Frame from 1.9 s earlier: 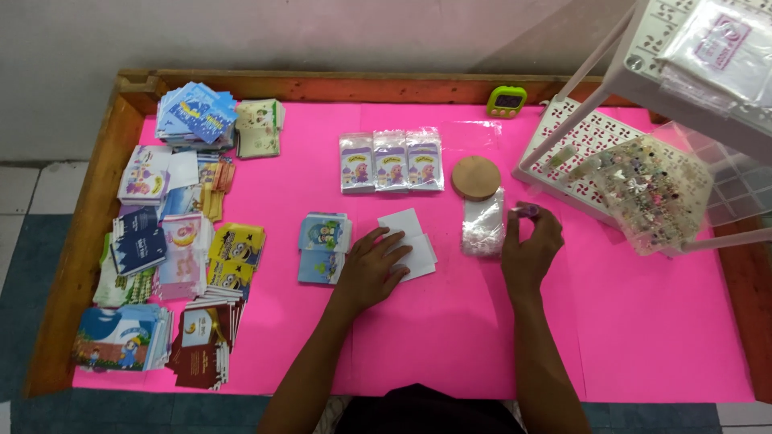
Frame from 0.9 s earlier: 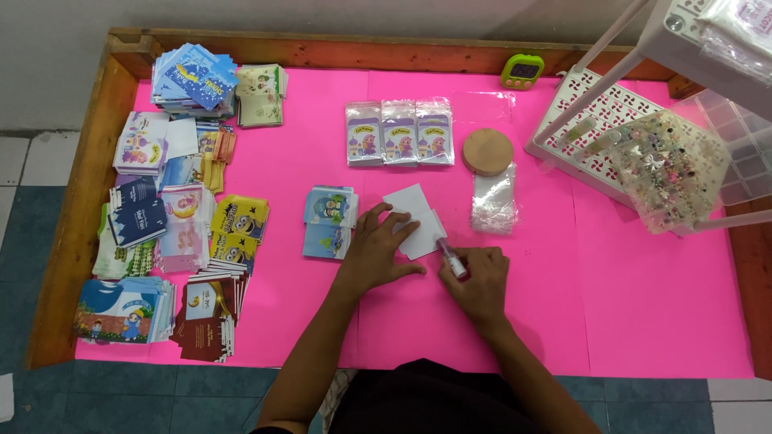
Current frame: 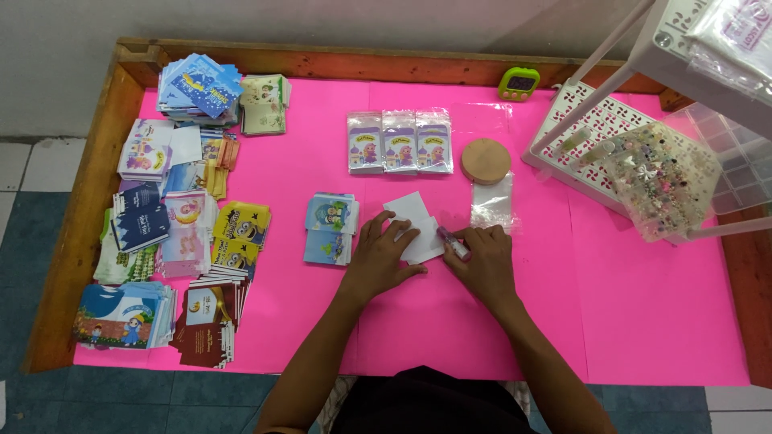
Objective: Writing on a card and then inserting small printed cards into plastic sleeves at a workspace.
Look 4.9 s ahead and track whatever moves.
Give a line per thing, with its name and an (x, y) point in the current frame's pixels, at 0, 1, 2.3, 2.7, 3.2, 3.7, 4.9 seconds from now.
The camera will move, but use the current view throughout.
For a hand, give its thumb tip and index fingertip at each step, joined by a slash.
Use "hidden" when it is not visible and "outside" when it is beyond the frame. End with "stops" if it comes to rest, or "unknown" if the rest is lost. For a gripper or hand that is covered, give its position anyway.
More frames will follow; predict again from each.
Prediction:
small purple glue tube: (454, 244) (455, 257) (454, 246) (438, 267) (438, 265) (449, 236) (452, 258)
right hand: (443, 244)/(454, 236) (445, 267)/(458, 256) (442, 250)/(457, 246) (433, 273)/(439, 265) (432, 270)/(441, 262) (441, 242)/(452, 234) (440, 261)/(457, 260)

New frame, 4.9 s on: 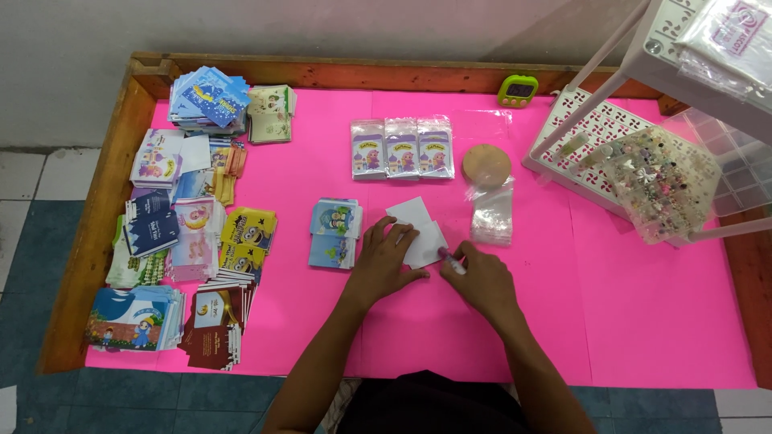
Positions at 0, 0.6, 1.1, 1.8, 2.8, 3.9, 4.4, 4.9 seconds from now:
small purple glue tube: (452, 262) (499, 230) (539, 218) (532, 219) stops
blue printed card envelope with white inside: (416, 233) (420, 233) (426, 236) (422, 234) (423, 236) (422, 236) (423, 236) (425, 250)
left hand: (428, 274)/(417, 235) (427, 269)/(421, 236) (425, 264)/(425, 243) (412, 264)/(422, 243) (408, 268)/(422, 243) (407, 265)/(421, 242) (406, 266)/(423, 243) (436, 269)/(428, 244)
right hand: (441, 265)/(457, 264) (487, 240)/(506, 232) (525, 223)/(544, 216) (429, 263)/(432, 274) (459, 264)/(466, 269) (422, 270)/(431, 273) (456, 266)/(464, 270) (444, 250)/(444, 227)

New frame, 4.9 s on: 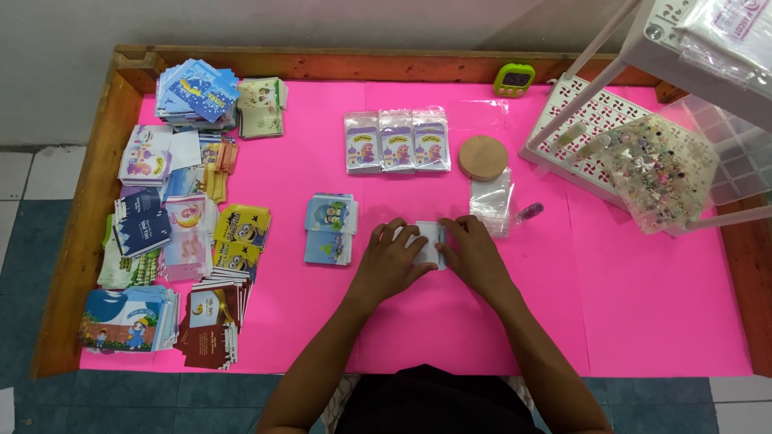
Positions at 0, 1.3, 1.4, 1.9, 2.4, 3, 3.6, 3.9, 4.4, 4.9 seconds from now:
blue printed card envelope with white inside: (422, 245) (410, 251) (410, 251) (411, 252) (410, 252) (409, 252) (407, 249) (443, 192) (439, 208) (433, 210)
left hand: (433, 264)/(424, 239) (424, 254)/(418, 235) (425, 254)/(420, 236) (427, 253)/(420, 237) (425, 255)/(423, 236) (427, 254)/(421, 238) (423, 245)/(423, 233) (426, 241)/(418, 243) (421, 235)/(415, 241) (419, 236)/(415, 246)
right hand: (441, 245)/(440, 222) (425, 234)/(432, 243) (431, 236)/(437, 245) (445, 238)/(451, 246) (437, 238)/(444, 246) (434, 244)/(439, 237) (434, 246)/(435, 233) (432, 225)/(435, 220) (422, 232)/(426, 240) (439, 227)/(437, 243)

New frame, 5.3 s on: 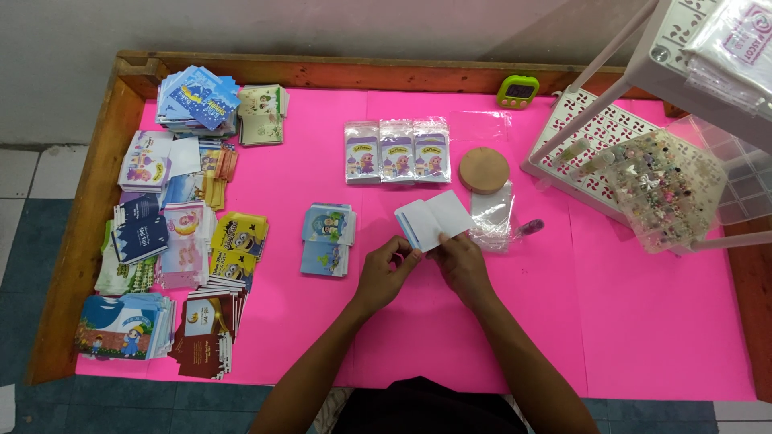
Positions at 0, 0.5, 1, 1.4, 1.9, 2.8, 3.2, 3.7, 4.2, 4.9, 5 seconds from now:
blue printed card envelope with white inside: (433, 221) (422, 230) (427, 229) (421, 248) (413, 267) (414, 275) (413, 280) (390, 261) (418, 245) (411, 273) (412, 276)
left hand: (419, 251)/(414, 259) (422, 256)/(415, 262) (419, 253)/(414, 261) (416, 251)/(405, 233) (410, 246)/(410, 249) (415, 252)/(414, 253) (413, 251)/(413, 254) (385, 234)/(386, 237) (442, 276)/(432, 260) (415, 250)/(411, 253) (415, 250)/(411, 257)
right hand: (442, 236)/(434, 235) (459, 225)/(427, 211) (442, 234)/(441, 215) (432, 240)/(430, 237) (423, 255)/(420, 254) (419, 260)/(414, 264) (420, 264)/(419, 270) (420, 267)/(420, 273) (434, 242)/(424, 254) (419, 257)/(415, 269) (419, 259)/(416, 269)

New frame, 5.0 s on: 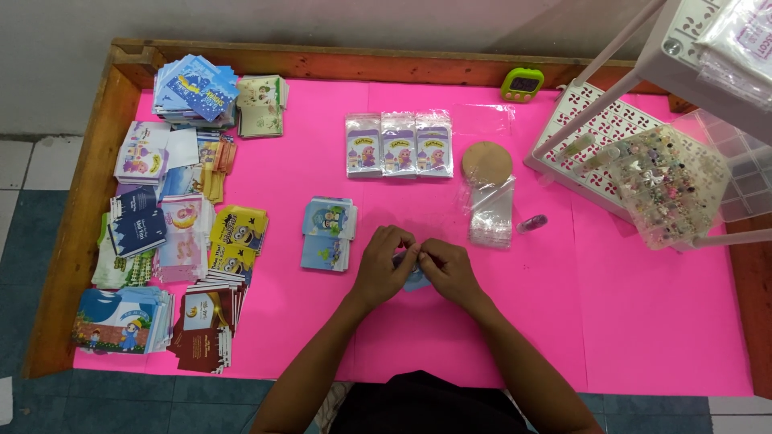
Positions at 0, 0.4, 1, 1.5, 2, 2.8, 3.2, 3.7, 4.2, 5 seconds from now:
blue printed card envelope with white inside: (414, 269) (401, 260) (416, 244) (427, 228) (425, 226) (431, 253) (413, 255) (417, 260) (409, 259) (425, 274)
left hand: (418, 243)/(414, 250) (393, 227)/(392, 236) (397, 225)/(397, 230) (412, 235)/(409, 242) (410, 235)/(403, 250) (420, 255)/(410, 262) (399, 228)/(400, 231) (417, 241)/(414, 241) (404, 232)/(405, 235) (419, 243)/(419, 247)
right hand: (421, 252)/(418, 262) (422, 258)/(425, 271) (423, 240)/(423, 238) (420, 246)/(439, 211) (425, 245)/(443, 207) (433, 238)/(435, 216) (425, 249)/(426, 235) (428, 243)/(426, 243) (432, 246)/(428, 246) (426, 251)/(424, 258)

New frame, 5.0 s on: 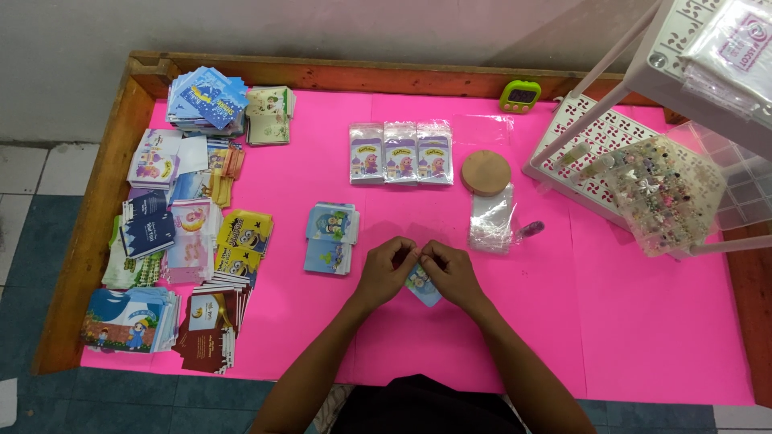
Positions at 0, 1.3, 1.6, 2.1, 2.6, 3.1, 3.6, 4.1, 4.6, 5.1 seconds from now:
blue printed card envelope with white inside: (422, 281) (425, 263) (428, 261) (417, 261) (415, 262) (418, 268) (442, 250) (423, 263) (418, 266) (418, 266)
clear plastic sleeve: hidden (494, 214) (493, 215) (427, 227) (392, 228) (385, 230) (384, 234) (378, 233) (381, 228) (391, 228)
left hand: (417, 250)/(417, 255) (422, 251)/(423, 237) (424, 248)/(426, 239) (424, 255)/(424, 231) (387, 233)/(391, 219) (392, 236)/(377, 215) (389, 234)/(375, 222) (389, 233)/(380, 228) (398, 235)/(387, 228) (412, 247)/(401, 228)
right hand: (424, 259)/(421, 266) (475, 229)/(479, 215) (477, 224)/(485, 211) (430, 249)/(430, 225) (423, 255)/(429, 238) (407, 277)/(423, 236) (440, 244)/(441, 237) (419, 257)/(423, 250) (413, 262)/(433, 244) (416, 262)/(447, 233)

